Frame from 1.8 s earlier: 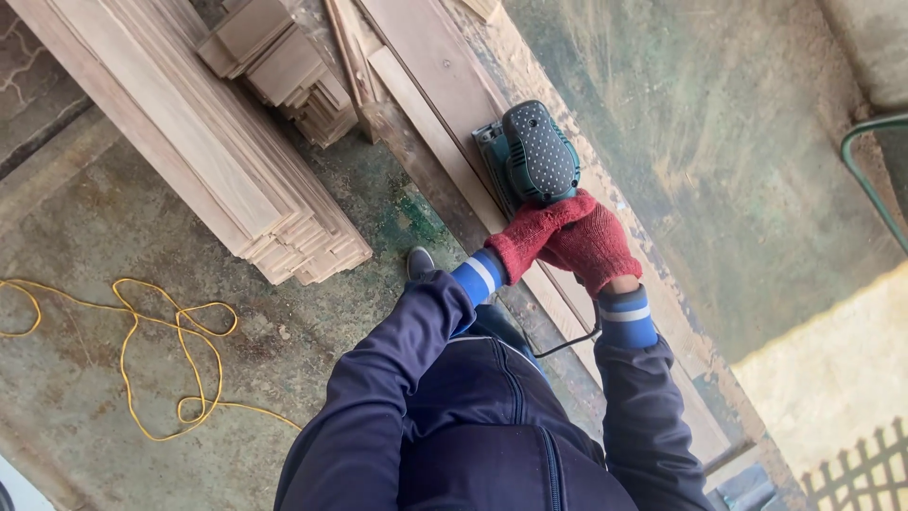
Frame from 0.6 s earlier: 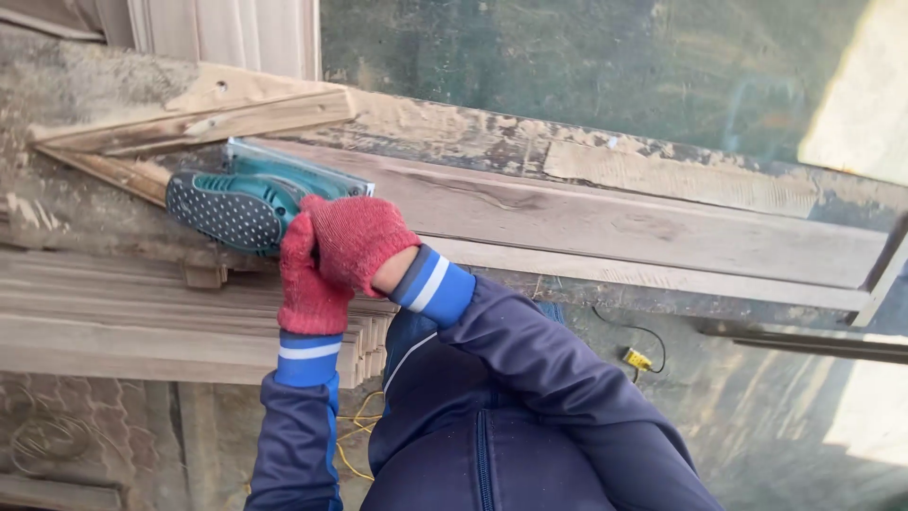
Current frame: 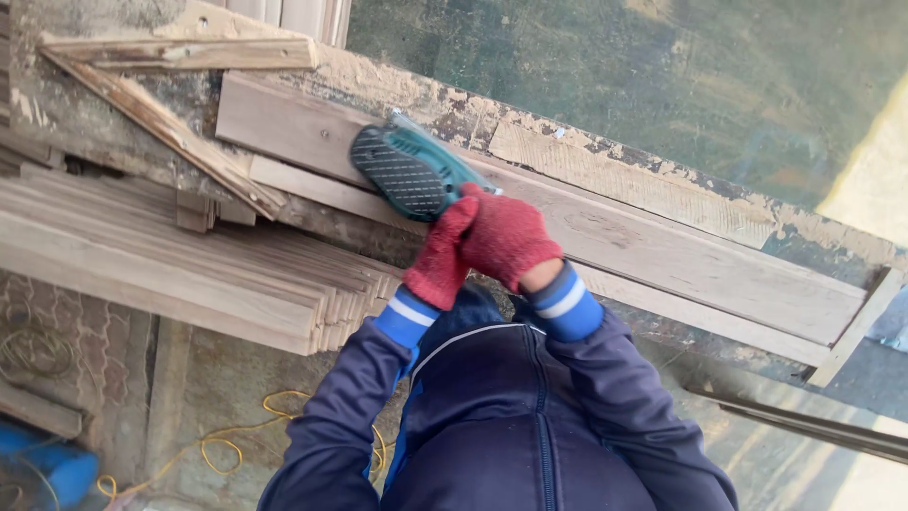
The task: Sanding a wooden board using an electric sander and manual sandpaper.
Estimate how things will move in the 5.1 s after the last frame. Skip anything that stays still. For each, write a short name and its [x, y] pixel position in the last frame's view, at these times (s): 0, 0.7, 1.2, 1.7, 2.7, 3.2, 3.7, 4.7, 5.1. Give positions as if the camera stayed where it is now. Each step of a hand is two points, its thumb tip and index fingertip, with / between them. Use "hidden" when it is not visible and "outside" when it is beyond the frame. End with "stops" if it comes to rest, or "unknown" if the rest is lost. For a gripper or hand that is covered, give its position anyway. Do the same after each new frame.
teal electric sander: [414, 170] [684, 274] [572, 215] [544, 206] [898, 331] [867, 324] [724, 284] outside outside
left hand: [470, 194]/[474, 186] [759, 351]/[734, 318] [650, 272]/[648, 261] [584, 226]/[591, 228] outside outside/[899, 373] [759, 316]/[732, 313] outside [894, 411]/[893, 405]
right hand: [453, 231]/[465, 207] [692, 360]/[710, 324] [628, 292]/[648, 271] [609, 249]/[634, 248] [884, 401]/[901, 389] outside/[890, 386] [761, 352]/[757, 335] outside outside

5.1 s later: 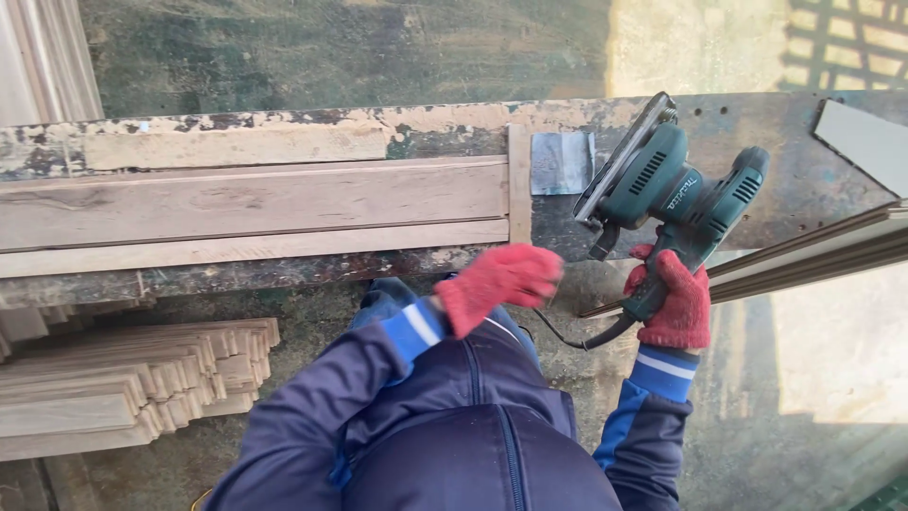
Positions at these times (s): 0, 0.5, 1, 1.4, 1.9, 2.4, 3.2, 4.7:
teal electric sander: [672, 192] [689, 184] [689, 194] stops
pale blue sandpaper piece: [562, 163] [562, 163] [562, 163] [563, 187] [413, 183] [403, 184] [264, 208] [382, 181]
left hand: [529, 257]/[547, 253] [353, 253]/[359, 248] [363, 252]/[370, 243] [247, 277]/[255, 266] [145, 182]/[80, 135] [150, 180]/[100, 127] [141, 175]/[94, 123] [148, 177]/[92, 123]
right hand: [663, 253]/[662, 248] [700, 227]/[687, 222] [641, 192]/[646, 169] [553, 194]/[558, 144] [387, 204]/[395, 177] [352, 206]/[380, 176] [227, 251]/[246, 200] [320, 212]/[364, 178]

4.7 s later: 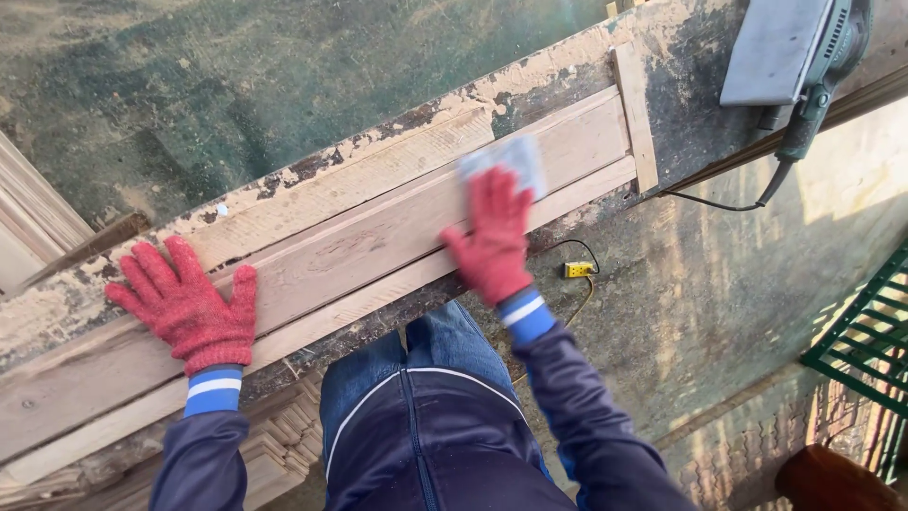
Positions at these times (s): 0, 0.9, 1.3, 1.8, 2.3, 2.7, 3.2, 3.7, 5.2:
pale blue sandpaper piece: [502, 169] [399, 221] [216, 301] [185, 310] [235, 312] [61, 363] [138, 335] [345, 231] [361, 268]
left hand: [252, 263]/[172, 233] [237, 269]/[157, 236] [196, 278]/[120, 261] [23, 389]/outside [19, 390]/outside [21, 395]/outside [38, 387]/outside [31, 394]/outside [65, 385]/outside
right hand: [451, 228]/[483, 173] [405, 285]/[387, 241] [261, 380]/[228, 333] [229, 393]/[191, 334] [264, 375]/[239, 323] [118, 426]/[78, 377] [168, 408]/[131, 362] [322, 278]/[312, 237] [369, 322]/[348, 285]

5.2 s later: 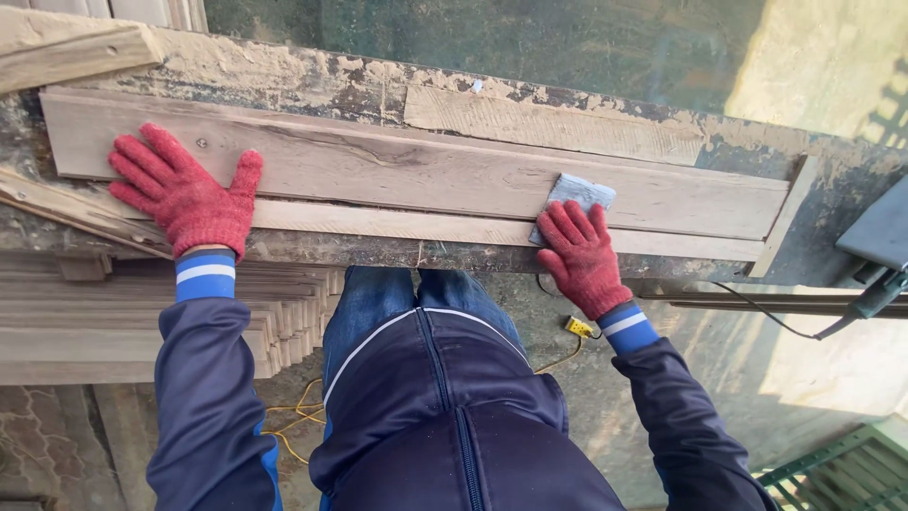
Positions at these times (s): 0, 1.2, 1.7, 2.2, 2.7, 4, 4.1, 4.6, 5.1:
pale blue sandpaper piece: [576, 203] [343, 157] [475, 172] [260, 142] [42, 139] [384, 190] [234, 197] [166, 200] [78, 217]
long wooden board with a knot: [433, 173] [483, 179] [487, 180] [441, 192] [413, 196] [424, 211] [412, 209] [403, 201] [368, 215]
left hand: [255, 153]/[144, 128] [131, 139]/[95, 122] [30, 81]/[58, 113] outside outside outside outside outside outside
right hand: [533, 252]/[536, 212] [320, 232]/[319, 166] [433, 198]/[462, 163] [205, 185]/[222, 114] outside [347, 217]/[371, 164] [200, 258]/[192, 193] [125, 294]/[132, 222] [18, 296]/[24, 216]

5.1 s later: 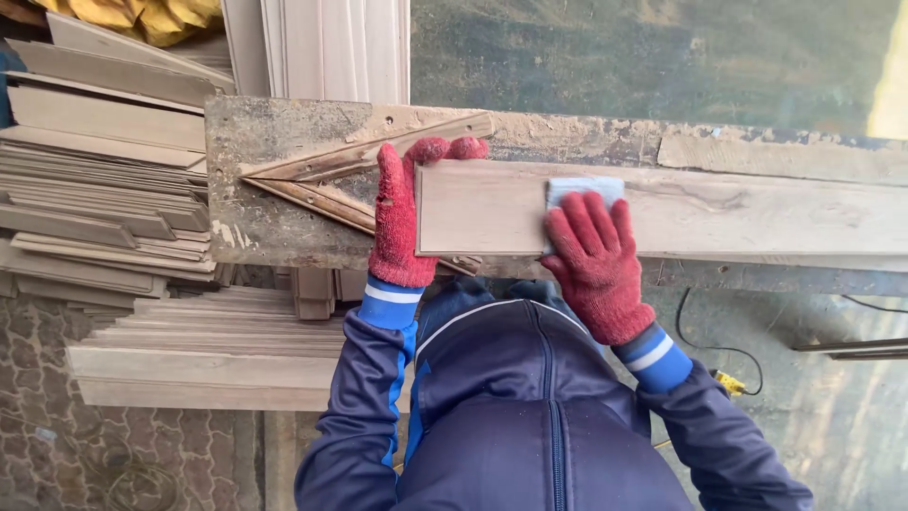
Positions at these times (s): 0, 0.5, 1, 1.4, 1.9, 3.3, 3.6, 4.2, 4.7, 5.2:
pale blue sandpaper piece: [585, 202] [541, 178] [707, 199] [730, 209] [433, 206] [429, 228] [439, 241] [768, 175] [536, 169] [703, 177]
long wooden board with a knot: [695, 214] [696, 206] [698, 207] [711, 202] [690, 204] [694, 223] [701, 206] [754, 191] [717, 203] [696, 184]
left hand: [390, 125]/[445, 132] [371, 133]/[436, 123] [374, 133]/[438, 125] [371, 129]/[433, 119] [361, 157]/[427, 122] [354, 185]/[425, 134] [343, 173]/[422, 118] [390, 222]/[483, 102] [392, 219]/[428, 146] [490, 206]/[451, 167]
right hand: [524, 259]/[533, 207] [503, 254]/[506, 198] [648, 245]/[668, 203] [656, 269]/[693, 200] [427, 273]/[405, 214] [393, 303]/[373, 231] [420, 324]/[395, 251] [757, 197]/[766, 155] [504, 243]/[514, 166] [656, 206]/[683, 161]

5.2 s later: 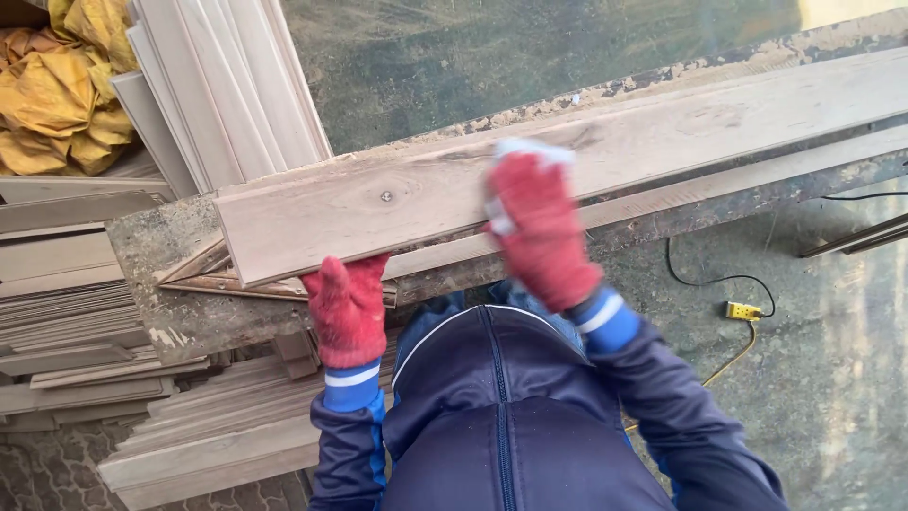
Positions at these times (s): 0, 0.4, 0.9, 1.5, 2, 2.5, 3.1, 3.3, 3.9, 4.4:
pale blue sandpaper piece: [528, 170] [655, 166] [719, 150] [714, 151] [693, 153] [620, 166] [554, 185] [489, 215] [477, 223] [524, 214]
long wooden board with a knot: [582, 156] [586, 171] [604, 193] [602, 205] stops
left hand: [321, 269]/[295, 238] [338, 253]/[319, 250] [360, 291]/[358, 289] [420, 272]/[417, 280] [499, 211]/[476, 185] [435, 224]/[411, 194] [401, 232]/[363, 213] stops
right hand: [498, 210]/[504, 162] [617, 199]/[624, 165] [664, 171]/[673, 144] [660, 176]/[668, 150] [642, 186]/[648, 156] [586, 203]/[582, 171] [526, 222]/[520, 191] [471, 246]/[464, 213] [458, 253]/[452, 221] [509, 244]/[511, 212]

